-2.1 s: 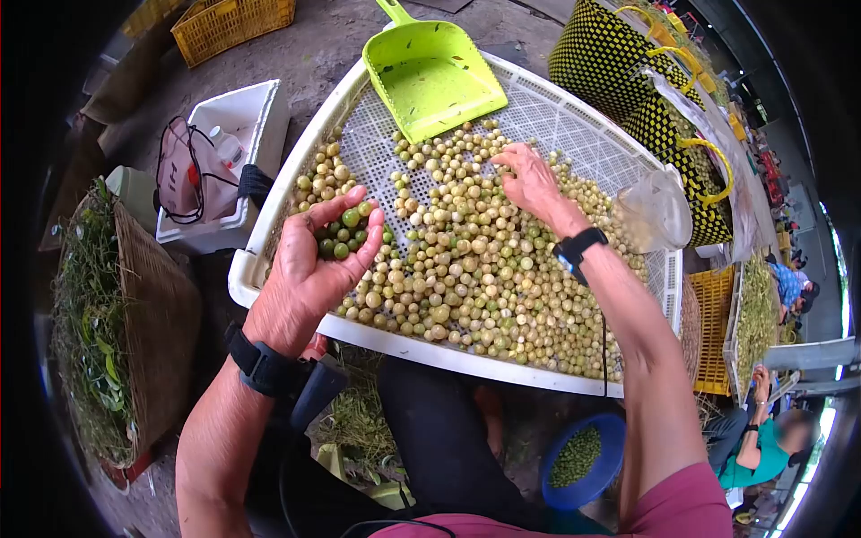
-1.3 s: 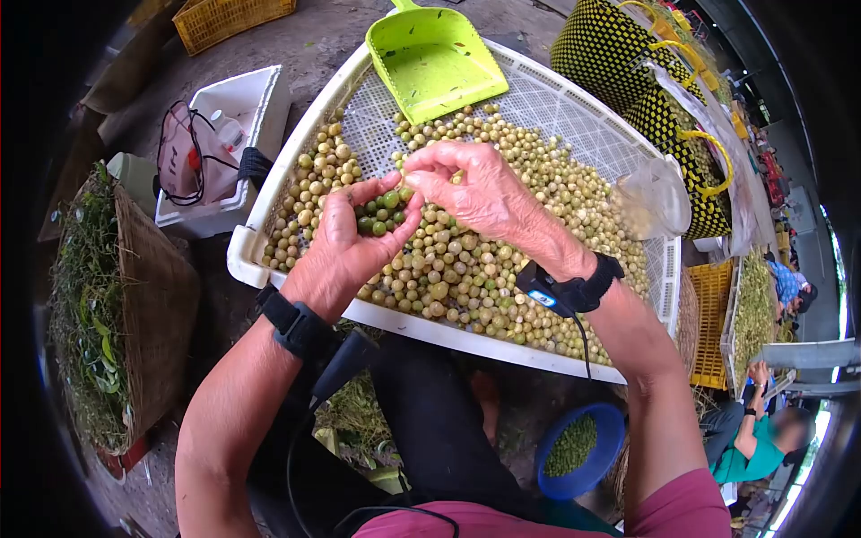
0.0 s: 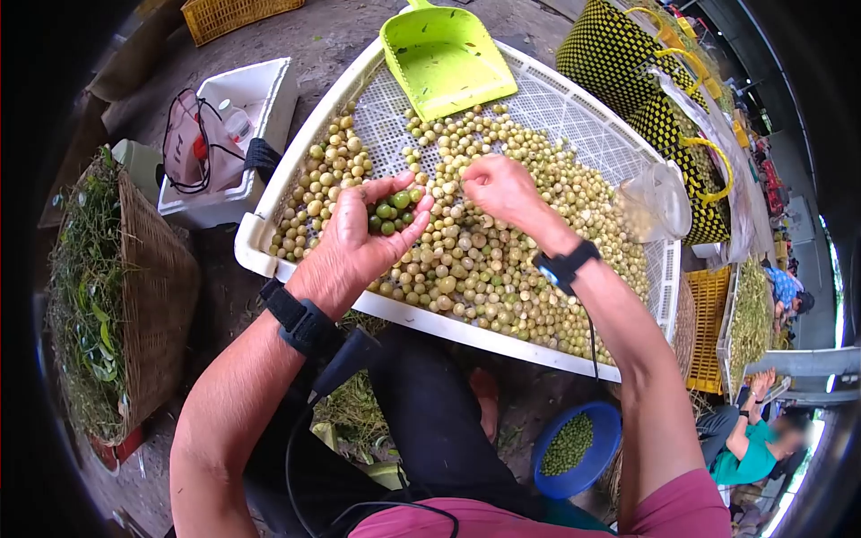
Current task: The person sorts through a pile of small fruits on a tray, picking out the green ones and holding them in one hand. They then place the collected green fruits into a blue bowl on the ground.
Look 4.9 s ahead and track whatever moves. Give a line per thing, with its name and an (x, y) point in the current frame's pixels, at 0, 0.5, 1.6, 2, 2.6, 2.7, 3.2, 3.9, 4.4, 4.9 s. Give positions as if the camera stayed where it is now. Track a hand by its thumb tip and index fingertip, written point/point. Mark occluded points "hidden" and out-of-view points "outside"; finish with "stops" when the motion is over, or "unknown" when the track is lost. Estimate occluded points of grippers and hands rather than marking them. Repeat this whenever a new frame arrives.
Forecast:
handful of small green fruits: (393, 213) (407, 226) (399, 220) (401, 219) (414, 223) (419, 223) (429, 219) (522, 233) (522, 251) (702, 202)
left hand: (394, 183)/(413, 179) (411, 198)/(429, 194) (404, 190)/(422, 187) (409, 191)/(424, 187) (421, 193)/(437, 191) (428, 195)/(442, 192) (436, 192)/(450, 189) (538, 202)/(542, 208) (567, 189)/(556, 168) (506, 117)/(498, 103)
right hand: (472, 182)/(469, 185) (473, 223)/(472, 216) (517, 167)/(521, 192) (517, 168)/(515, 168) (510, 199)/(517, 196) (508, 204)/(515, 201) (502, 191)/(510, 190) (546, 207)/(515, 196) (536, 225)/(525, 216) (717, 190)/(716, 185)

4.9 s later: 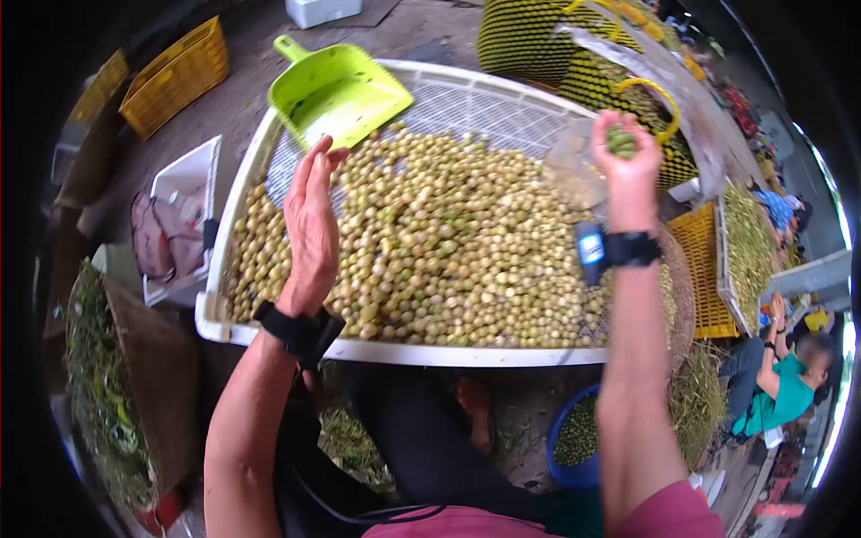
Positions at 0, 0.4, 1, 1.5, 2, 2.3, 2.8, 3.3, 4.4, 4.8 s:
left hand: (320, 156)/(329, 141) (309, 257)/(321, 248) (357, 320)/(383, 307) (342, 309)/(370, 285) (325, 292)/(344, 271) (315, 282)/(331, 259) (277, 262)/(290, 244) (275, 254)/(288, 247) (239, 259)/(253, 256) (227, 261)/(241, 256)
right hand: (633, 121)/(630, 116) (476, 182)/(466, 174) (418, 274)/(397, 273) (377, 241)/(371, 235) (435, 222)/(426, 223) (395, 235)/(390, 236) (392, 255)/(385, 254) (343, 234)/(341, 238) (314, 279)/(303, 275) (297, 245)/(293, 238)

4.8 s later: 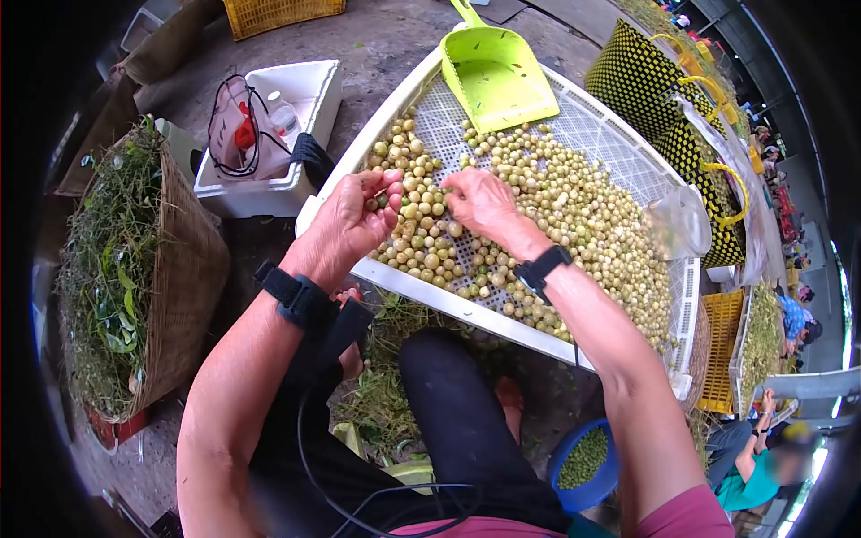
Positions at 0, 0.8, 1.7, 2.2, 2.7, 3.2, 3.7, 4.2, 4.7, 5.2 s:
handful of small green fruits: (377, 200) (384, 202) (397, 202) (357, 190) (362, 188) (347, 183) (341, 182) (358, 193) (373, 192) (360, 186)
left hand: (383, 174)/(400, 177) (392, 177)/(407, 177) (400, 180)/(418, 184) (366, 164)/(382, 161) (367, 167)/(382, 164) (354, 160)/(365, 165) (343, 160)/(358, 162) (360, 173)/(374, 170) (376, 170)/(392, 166) (363, 162)/(379, 160)
right hand: (455, 194)/(449, 185) (455, 197)/(445, 191) (443, 178)/(433, 180) (496, 199)/(474, 201) (447, 152)/(441, 152) (412, 199)/(417, 196) (419, 211)/(416, 209) (436, 198)/(435, 199) (441, 207)/(447, 210) (440, 195)/(441, 194)

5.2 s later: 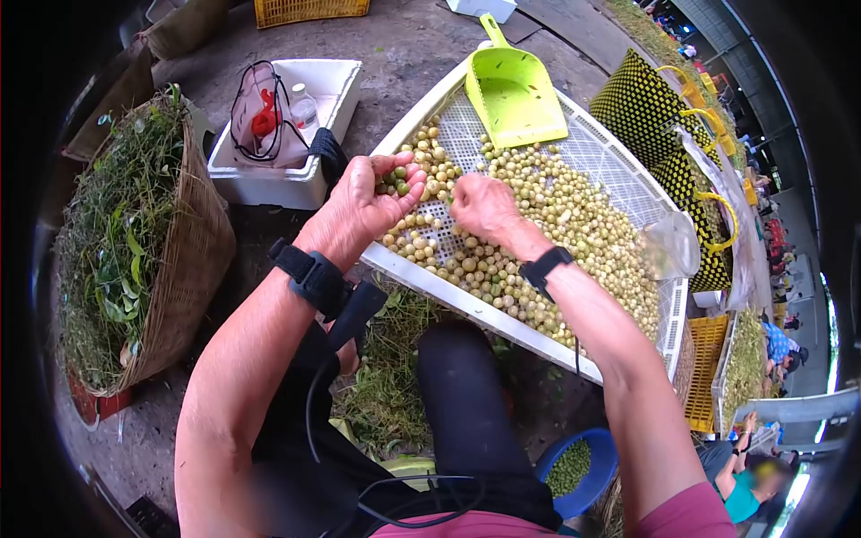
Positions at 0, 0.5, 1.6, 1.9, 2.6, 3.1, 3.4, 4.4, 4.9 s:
handful of small green fruits: (394, 182) (388, 182) (384, 175) (389, 184) (405, 190) (402, 189) (405, 190) (408, 196) (439, 232)
left hand: (400, 160)/(414, 160) (396, 158)/(409, 161) (391, 151)/(405, 153) (394, 160)/(411, 160) (415, 169)/(428, 168) (411, 167)/(425, 167) (414, 168)/(430, 168) (417, 176)/(431, 175) (452, 212)/(463, 213)
right hand: (461, 200)/(461, 200) (470, 249)/(456, 245) (472, 198)/(475, 206) (474, 323)/(450, 318) (511, 231)/(512, 236) (526, 222)/(522, 227) (515, 236)/(512, 232) (465, 345)/(468, 342) (505, 274)/(506, 274)

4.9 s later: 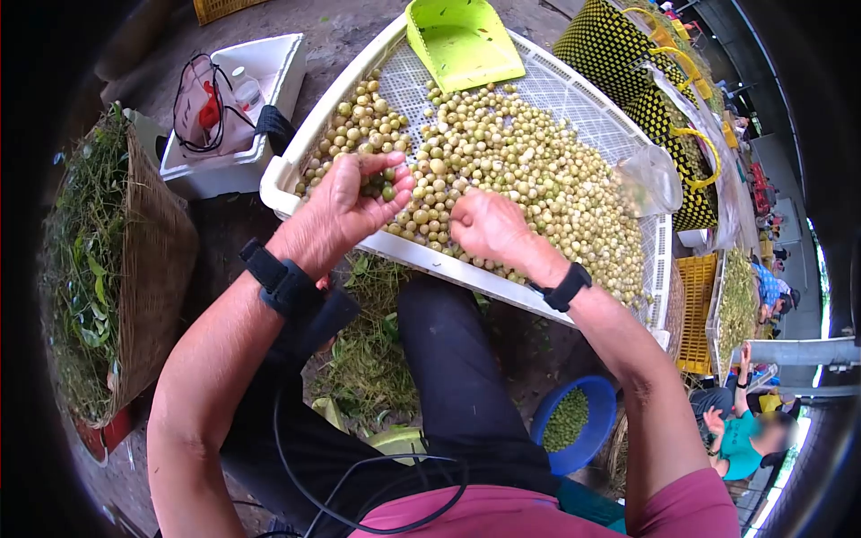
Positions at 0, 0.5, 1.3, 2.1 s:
handful of small green fruits: (378, 184) (415, 198) (415, 201) (424, 207)
left hand: (389, 160)/(403, 160) (422, 173)/(442, 177) (434, 178)/(441, 176) (441, 182)/(451, 182)
right hand: (463, 221)/(464, 222) (482, 203)/(478, 204) (451, 240)/(459, 242) (467, 237)/(466, 224)

